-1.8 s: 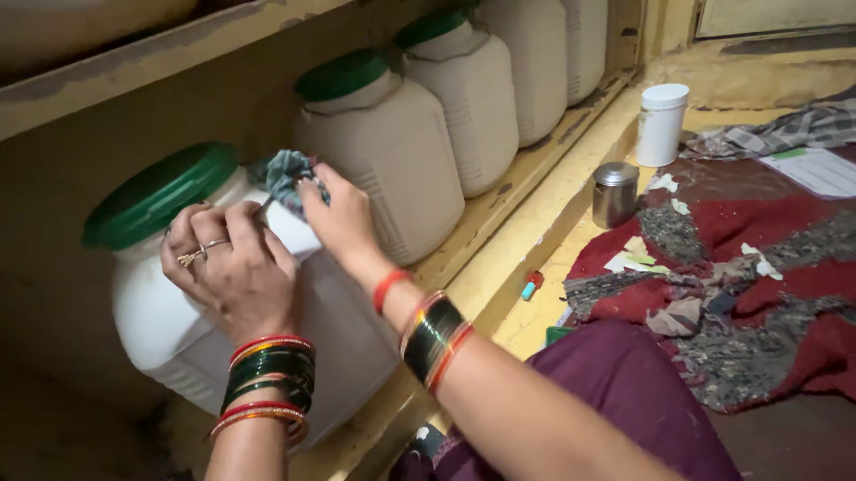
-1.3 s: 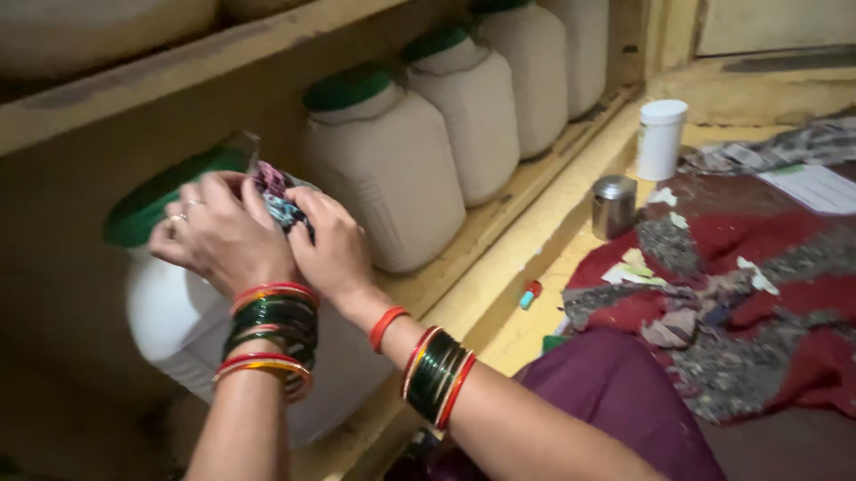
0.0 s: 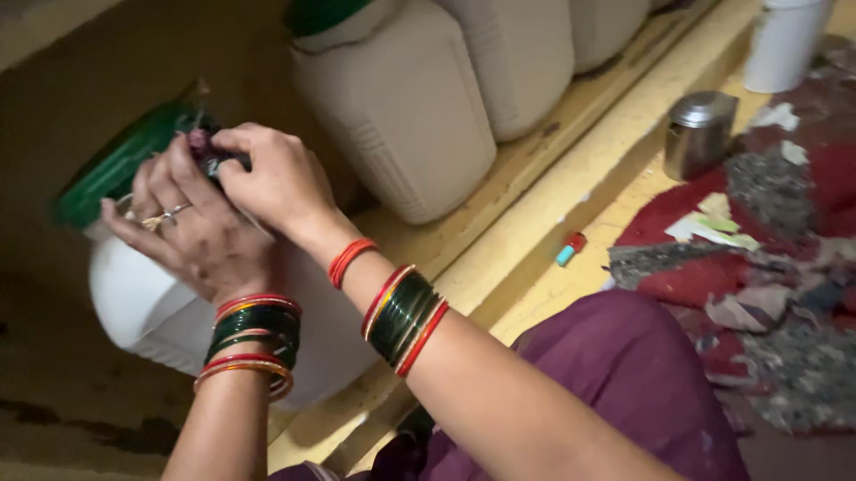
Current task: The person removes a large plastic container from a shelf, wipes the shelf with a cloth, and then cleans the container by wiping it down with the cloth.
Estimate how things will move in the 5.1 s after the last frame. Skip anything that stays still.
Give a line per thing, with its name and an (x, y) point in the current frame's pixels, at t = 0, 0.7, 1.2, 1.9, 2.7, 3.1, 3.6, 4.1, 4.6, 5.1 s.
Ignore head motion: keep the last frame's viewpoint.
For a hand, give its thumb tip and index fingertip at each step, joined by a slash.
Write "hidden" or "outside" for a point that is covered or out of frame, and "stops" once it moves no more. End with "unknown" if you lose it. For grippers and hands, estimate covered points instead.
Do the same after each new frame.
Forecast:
large white plastic container with green lid: (227, 274) (228, 242) (220, 235) (213, 250) (189, 260) (189, 277) (193, 295) (198, 287) (172, 302) (194, 300)
teal and pink cleaning cloth: (211, 151) (208, 128) (200, 124) (203, 136) (230, 128) (242, 159) (201, 111) (126, 135) (56, 192) (115, 148)
left hand: (217, 187)/(182, 155) (221, 191)/(171, 138) (223, 189)/(175, 137) (217, 189)/(182, 154) (232, 199)/(198, 160) (225, 196)/(202, 174) (212, 214)/(170, 171) (175, 195)/(93, 162) (150, 180)/outside (170, 204)/(38, 162)
right hand: (222, 158)/(210, 132) (216, 162)/(217, 138) (220, 153)/(213, 125) (228, 158)/(215, 137) (253, 148)/(252, 127) (261, 180)/(254, 150) (233, 154)/(225, 115) (148, 129)/(131, 115) (89, 169)/(98, 158) (147, 140)/(148, 131)

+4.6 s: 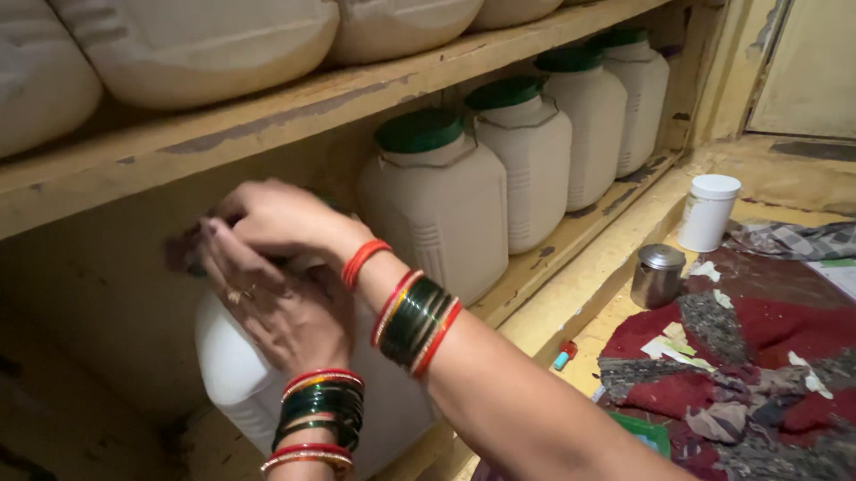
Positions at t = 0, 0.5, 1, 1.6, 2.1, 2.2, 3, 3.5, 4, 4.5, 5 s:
large white plastic container with green lid: (314, 354) (308, 354) (308, 361) (305, 337) (288, 337) (281, 336) (220, 357) (198, 351) (186, 371) (181, 372) (194, 392)
teal and pink cleaning cloth: (190, 246) (247, 217) (249, 217) (370, 228) (372, 233) (376, 236) (325, 272) (305, 258) (277, 273) (332, 347) (343, 398)
left hand: (315, 248)/(223, 216) (307, 270)/(230, 222) (297, 263)/(233, 218) (344, 283)/(335, 245) (349, 296)/(334, 262) (343, 299)/(326, 262) (289, 331)/(249, 297) (228, 359)/(214, 312) (204, 364)/(163, 335) (342, 383)/(329, 351) (343, 432)/(364, 433)
right hand: (230, 231)/(227, 223) (280, 215)/(272, 207) (280, 215)/(256, 200) (393, 238)/(383, 220) (387, 242)/(383, 223) (391, 254)/(384, 236) (327, 311)/(328, 282) (320, 272)/(323, 249) (297, 300)/(293, 276) (337, 376)/(322, 364) (348, 419)/(337, 405)

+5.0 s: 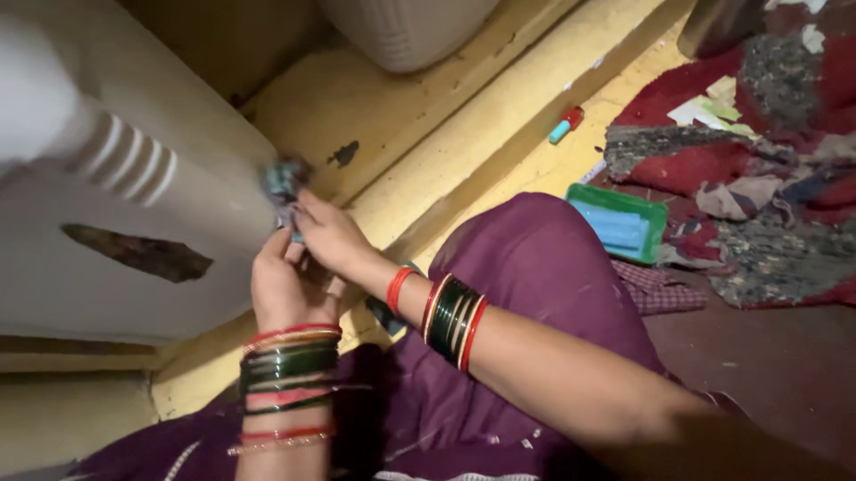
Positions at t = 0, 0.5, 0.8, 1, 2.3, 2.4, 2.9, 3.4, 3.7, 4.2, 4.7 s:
teal and pink cleaning cloth: (285, 184) (282, 199) (256, 211) (301, 228) (166, 262) (196, 278) (100, 273) (182, 303) (168, 312) (37, 332) outside
left hand: (279, 221)/(305, 222) (294, 236)/(316, 221) (272, 249)/(290, 230) (296, 258)/(320, 255) (156, 288)/(180, 270) (178, 304)/(195, 289) (115, 317)/(114, 298) (170, 316)/(196, 308) (173, 332)/(196, 312) (53, 353)/(60, 339) (12, 318)/outside
right hand: (292, 207)/(283, 192) (297, 231)/(292, 203) (297, 234)/(283, 196) (314, 234)/(302, 204) (198, 254)/(217, 240) (226, 273)/(241, 263) (125, 241)/(159, 260) (190, 283)/(216, 299) (183, 299)/(211, 314) (64, 316)/(107, 331) (5, 318)/(72, 329)

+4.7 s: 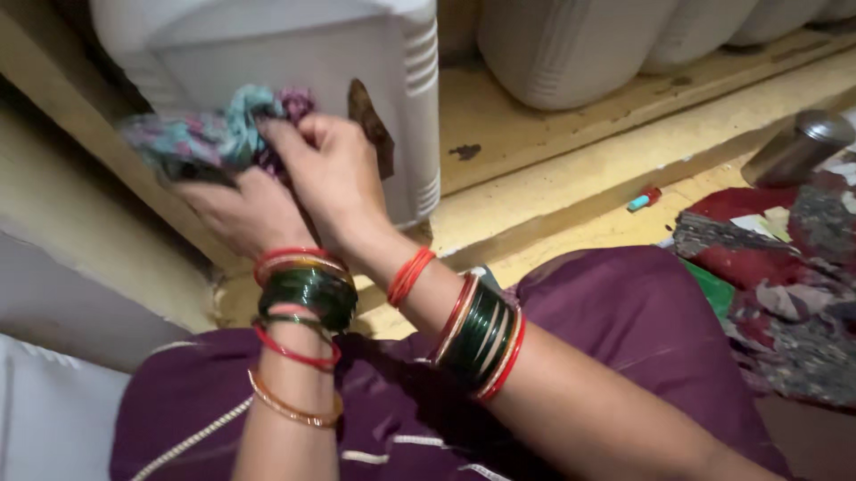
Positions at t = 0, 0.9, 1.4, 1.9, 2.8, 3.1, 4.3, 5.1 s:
teal and pink cleaning cloth: (221, 134) (308, 224) (344, 219) (351, 199) (362, 169) (366, 235) (358, 109) (409, 105)
left hand: (230, 146)/(188, 158) (324, 230)/(319, 237) (356, 247)/(356, 256) (356, 224)/(352, 226) (362, 212)/(366, 207) (370, 236)/(371, 236) (374, 129)/(312, 114) (412, 126)/(373, 84)
right hand: (274, 134)/(290, 170) (344, 218)/(350, 219) (386, 212)/(393, 219) (390, 194)/(401, 201) (404, 177)/(421, 158) (402, 223)/(408, 205) (408, 111)/(407, 82) (427, 108)/(449, 84)

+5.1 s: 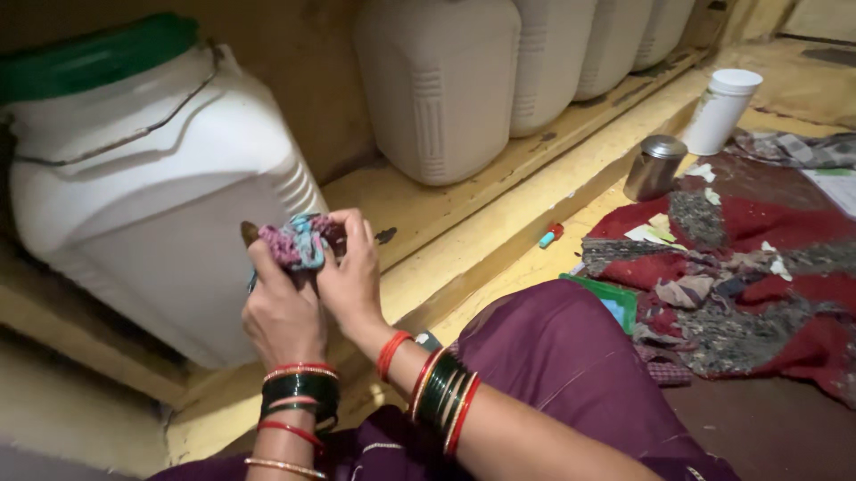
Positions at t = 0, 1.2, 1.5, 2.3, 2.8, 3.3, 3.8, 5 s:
teal and pink cleaning cloth: (297, 243) (139, 373) (140, 335) (269, 337) (275, 316) (288, 288) (317, 311) (236, 333)
left hand: (305, 258)/(260, 237) (177, 345)/(130, 366) (191, 331)/(129, 349) (279, 346)/(263, 347) (289, 331)/(283, 330) (306, 320)/(300, 310) (295, 333)/(311, 320) (237, 345)/(231, 343)
right hand: (314, 240)/(326, 219) (167, 358)/(144, 341) (164, 335)/(158, 308) (303, 326)/(302, 310) (303, 299)/(322, 281) (311, 287)/(330, 274) (327, 302)/(341, 315) (264, 325)/(289, 342)

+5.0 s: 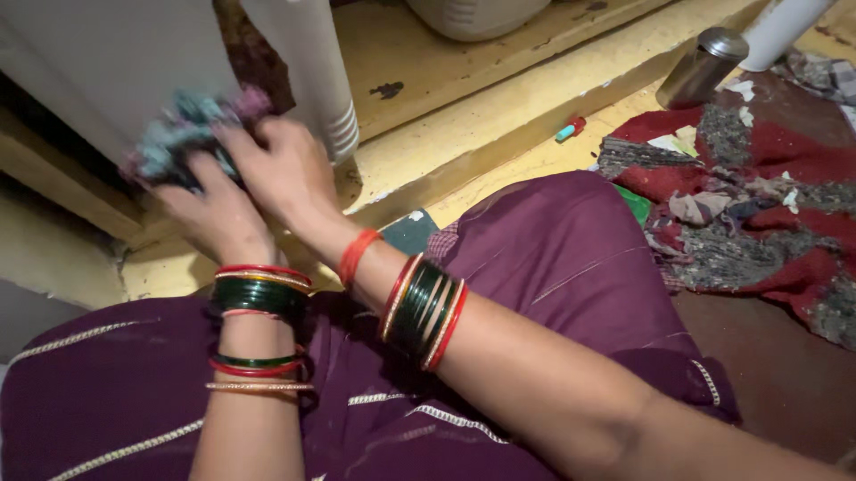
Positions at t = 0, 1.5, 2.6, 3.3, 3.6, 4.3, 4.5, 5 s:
teal and pink cleaning cloth: (191, 136) (135, 183) (224, 167) (290, 169) (266, 122) (318, 113) (328, 122) (340, 130)
left hand: (193, 150)/(184, 150) (130, 181)/(135, 179) (238, 175)/(224, 180) (300, 189)/(283, 203) (276, 160)/(267, 157) (311, 144)/(292, 135) (325, 133)/(321, 165) (347, 143)/(362, 143)
right hand: (228, 132)/(259, 163) (146, 161)/(175, 171) (265, 150)/(281, 171) (325, 154)/(335, 177) (318, 108)/(319, 120) (360, 108)/(364, 110) (366, 116)/(376, 108) (365, 130)/(354, 101)

